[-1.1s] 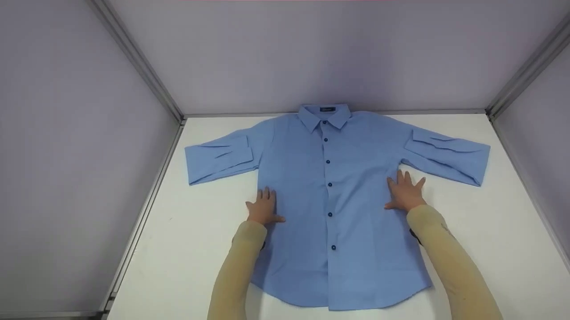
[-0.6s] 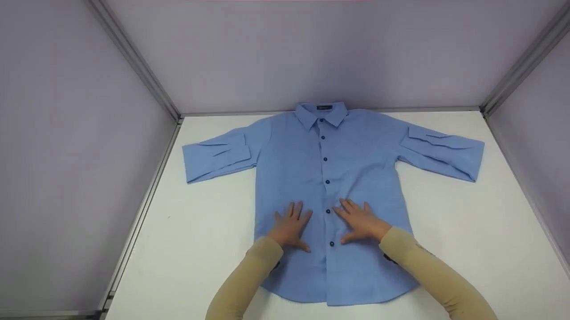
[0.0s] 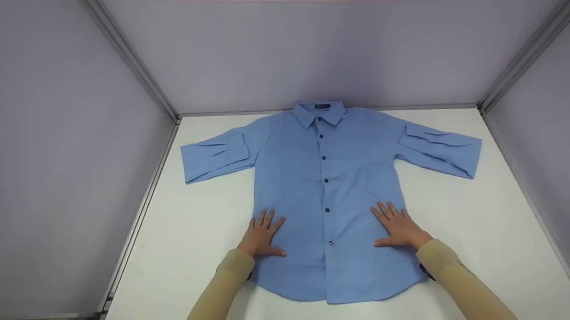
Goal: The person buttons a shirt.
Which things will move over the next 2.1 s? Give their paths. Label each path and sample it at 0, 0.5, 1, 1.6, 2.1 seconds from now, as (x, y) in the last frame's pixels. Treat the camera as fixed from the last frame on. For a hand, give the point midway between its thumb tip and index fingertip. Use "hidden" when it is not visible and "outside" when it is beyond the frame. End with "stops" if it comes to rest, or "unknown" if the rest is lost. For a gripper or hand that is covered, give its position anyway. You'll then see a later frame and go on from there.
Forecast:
left hand: (282, 237) (274, 243) (310, 260) (285, 264) (276, 266)
right hand: (371, 226) (385, 233) (339, 255) (369, 253) (393, 253)

